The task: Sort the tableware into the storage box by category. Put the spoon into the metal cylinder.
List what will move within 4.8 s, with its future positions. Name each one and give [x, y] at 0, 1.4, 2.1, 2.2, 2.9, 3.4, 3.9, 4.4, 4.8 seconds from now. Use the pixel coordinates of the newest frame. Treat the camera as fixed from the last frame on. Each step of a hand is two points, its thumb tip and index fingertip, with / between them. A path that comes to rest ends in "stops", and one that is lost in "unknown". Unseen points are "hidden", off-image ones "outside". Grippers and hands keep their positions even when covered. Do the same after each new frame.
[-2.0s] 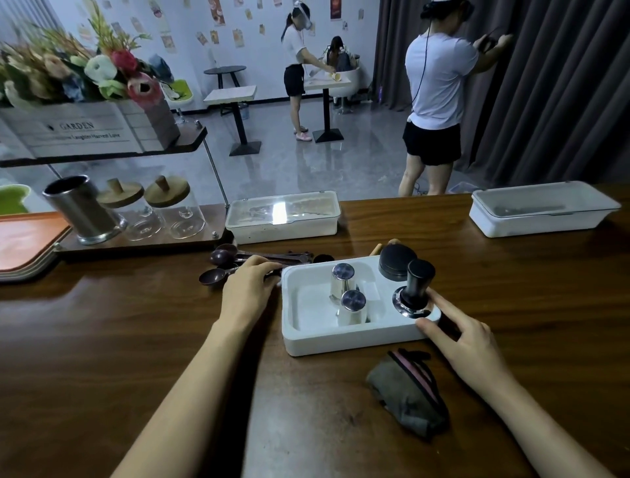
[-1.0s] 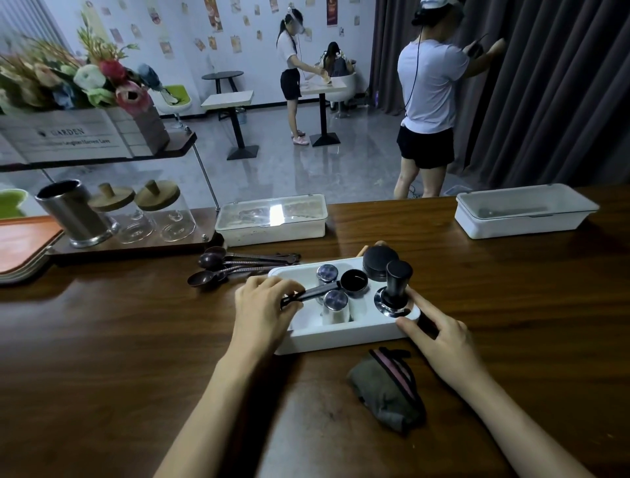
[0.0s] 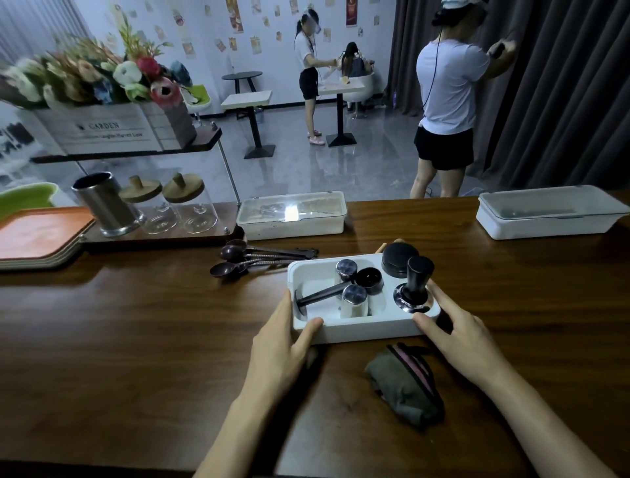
white tray of coffee tools: [362, 301] [418, 197] [410, 216] [411, 219] stops
left hand: [317, 319]/[304, 286] [403, 204]/[384, 192] [399, 224]/[381, 213] [397, 228]/[382, 215] [392, 237]/[373, 224] [288, 295]/[279, 270] [164, 293]/[154, 273] [75, 235]/[63, 219] [88, 209]/[67, 191]
right hand: [416, 313]/[429, 274] [452, 196]/[474, 171] [444, 216]/[463, 195] [445, 218]/[464, 196] [451, 222]/[473, 201] [419, 263]/[435, 241] [229, 280]/[232, 256] [86, 238]/[102, 215] [94, 220]/[117, 193]

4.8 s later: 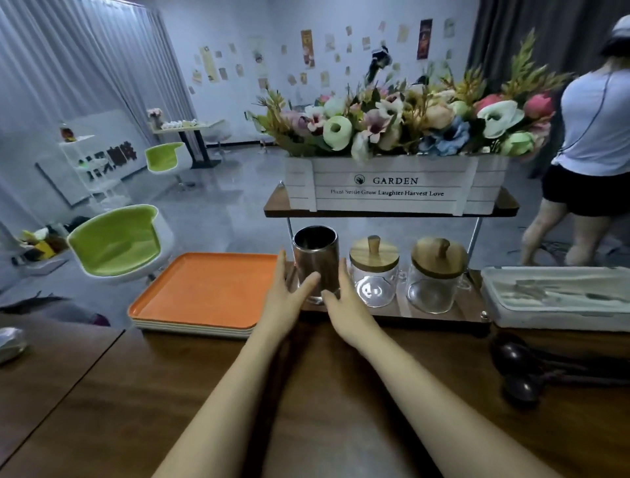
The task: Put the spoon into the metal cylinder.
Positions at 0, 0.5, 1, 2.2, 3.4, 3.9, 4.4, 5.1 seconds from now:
metal cylinder holder: [317, 262] [308, 280] [442, 397] [554, 448] [601, 470] outside outside [594, 470]
dark long-handled spoon: hidden hidden hidden [621, 377] outside outside outside outside
left hand: [318, 276]/[282, 248] [309, 287]/[282, 253] [470, 427]/[403, 361] outside/[532, 423] outside/[556, 400] outside/[567, 408] outside/[568, 412] outside/[550, 402]
right hand: [323, 290]/[343, 254] [325, 303]/[330, 267] [494, 432]/[481, 379] [590, 378]/[566, 355] outside outside [617, 398]/[609, 399] [602, 394]/[579, 378]

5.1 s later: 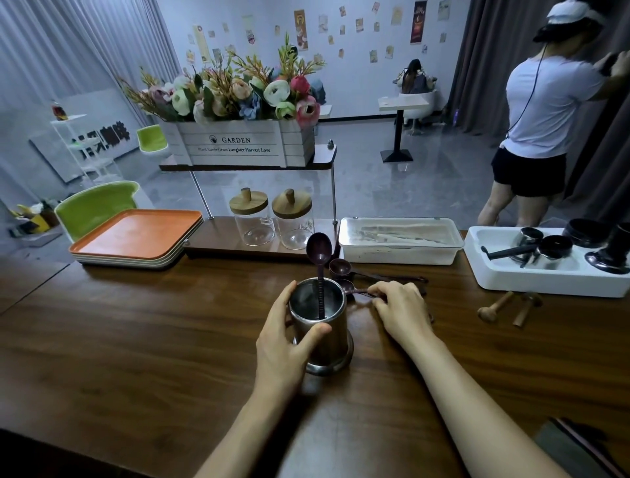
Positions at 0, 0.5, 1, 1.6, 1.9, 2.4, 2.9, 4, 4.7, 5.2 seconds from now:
metal cylinder holder: [321, 324] [321, 325] [322, 324] [322, 324] [319, 325] [320, 325] [317, 323] [314, 324] [315, 325] [308, 316]
dark long-handled spoon: [379, 295] [377, 296] [370, 275] [368, 240] [347, 255] [336, 274] [314, 268] stops
dark long-handled spoon: hidden hidden [372, 317] [372, 317] [372, 317] [372, 317] [368, 308] [381, 264] [335, 275] [326, 274]
left hand: [326, 325]/[296, 281] [326, 324]/[297, 281] [330, 324]/[299, 282] [336, 323]/[298, 283] [336, 322]/[297, 283] [335, 322]/[298, 284] [333, 320]/[294, 283] [315, 312]/[293, 279] [323, 316]/[293, 283] [318, 308]/[287, 278]
right hand: [376, 296]/[368, 287] [368, 291]/[363, 284] [370, 279]/[370, 279] [369, 238]/[365, 235] [346, 263]/[342, 266] [341, 272]/[335, 280] [365, 292]/[362, 293] [387, 245]/[386, 232] [338, 280]/[331, 269] [326, 286]/[316, 276]

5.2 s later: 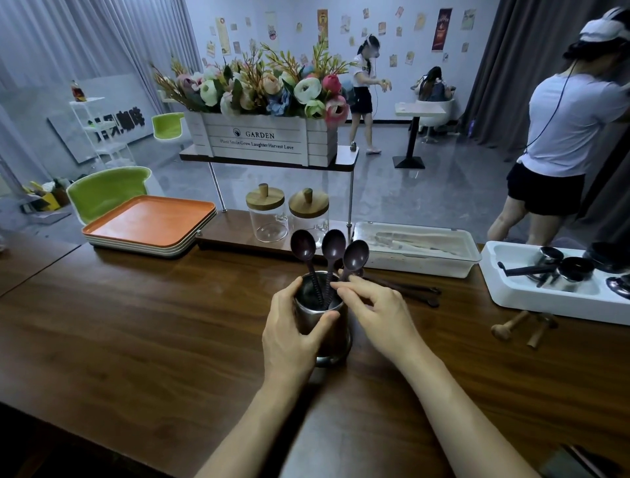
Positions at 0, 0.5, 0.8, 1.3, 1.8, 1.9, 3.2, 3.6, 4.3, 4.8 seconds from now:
metal cylinder holder: [322, 318] [320, 314] [321, 313] [321, 315] [321, 319] [321, 322] [315, 318] [313, 316] [325, 326] [334, 331]
dark long-handled spoon: [343, 278] [331, 271] stops
reddish-brown long-handled spoon: hidden hidden [390, 283] [401, 291] [407, 309] [399, 310] [337, 278] [341, 272] stops
dark long-handled spoon: hidden hidden hidden hidden hidden hidden [396, 312] [396, 307] [395, 299] [391, 286]
left hand: [333, 311]/[302, 278] [330, 308]/[298, 276] [329, 308]/[298, 276] [330, 308]/[300, 277] [333, 314]/[300, 280] [334, 317]/[299, 283] [330, 312]/[300, 283] [328, 314]/[298, 283] [337, 319]/[309, 292] [332, 319]/[317, 288]
right hand: [342, 289]/[333, 279] [381, 283]/[375, 272] [386, 284]/[371, 278] [393, 290]/[381, 282] [401, 292]/[387, 281] [397, 290]/[384, 277] [338, 287]/[334, 274] [371, 299]/[369, 282] [387, 301]/[372, 285] [392, 267]/[388, 250]

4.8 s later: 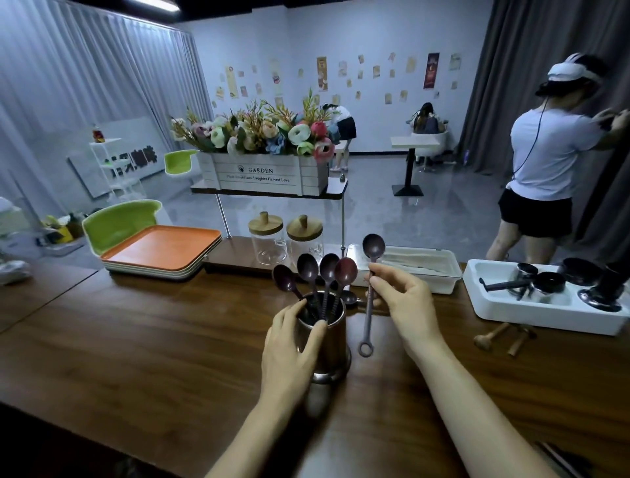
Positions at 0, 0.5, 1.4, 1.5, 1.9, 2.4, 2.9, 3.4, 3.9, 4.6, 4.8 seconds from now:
metal cylinder holder: [323, 337] [322, 336] [320, 330] [319, 329] [316, 325] [317, 325] [320, 325] [318, 326] [317, 327] [311, 322] [311, 323]
dark long-handled spoon: [370, 295] [367, 279] [342, 293] [339, 294] [337, 288] stops
dark long-handled spoon: [379, 303] [379, 303] [379, 303] [379, 303] [379, 303] [382, 313] [379, 330] [359, 293] [365, 272] [339, 294] [339, 294]
left hand: [320, 325]/[309, 300] [319, 328]/[310, 301] [322, 322]/[309, 308] [323, 321]/[307, 309] [322, 318]/[306, 308] [324, 317]/[306, 306] [328, 315]/[305, 289] stops
right hand: [372, 279]/[369, 264] [374, 271]/[377, 252] [339, 300]/[332, 292] [335, 303]/[327, 295] [368, 303]/[358, 299] [374, 306]/[361, 288] [374, 312]/[358, 297] [370, 274]/[366, 262] [374, 263]/[374, 252] [335, 303]/[333, 291] [328, 307]/[332, 291]

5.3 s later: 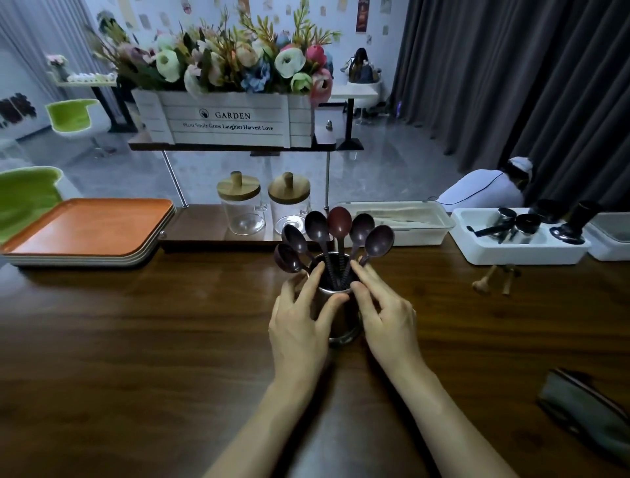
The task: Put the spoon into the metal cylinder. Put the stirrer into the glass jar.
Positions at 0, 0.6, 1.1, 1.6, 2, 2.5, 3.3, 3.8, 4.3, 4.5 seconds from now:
metal cylinder holder: [335, 300] [334, 303] [284, 293] [177, 233] [176, 211] [182, 202] [186, 205] stops
left hand: [342, 293]/[321, 261] [323, 311]/[302, 283] [277, 289]/[248, 257] [154, 224]/[141, 197] [162, 203]/[146, 169] [169, 197]/[149, 164] [169, 209]/[156, 180] [215, 213]/[202, 189] [237, 203]/[224, 183] [235, 213]/[224, 190]
right hand: [355, 284]/[352, 261] [353, 308]/[361, 273] [291, 287]/[306, 249] [169, 224]/[192, 195] [171, 202]/[180, 182] [179, 196]/[193, 172] [181, 206]/[202, 182] [234, 218]/[250, 198] [234, 211]/[257, 191] [236, 219]/[257, 198]

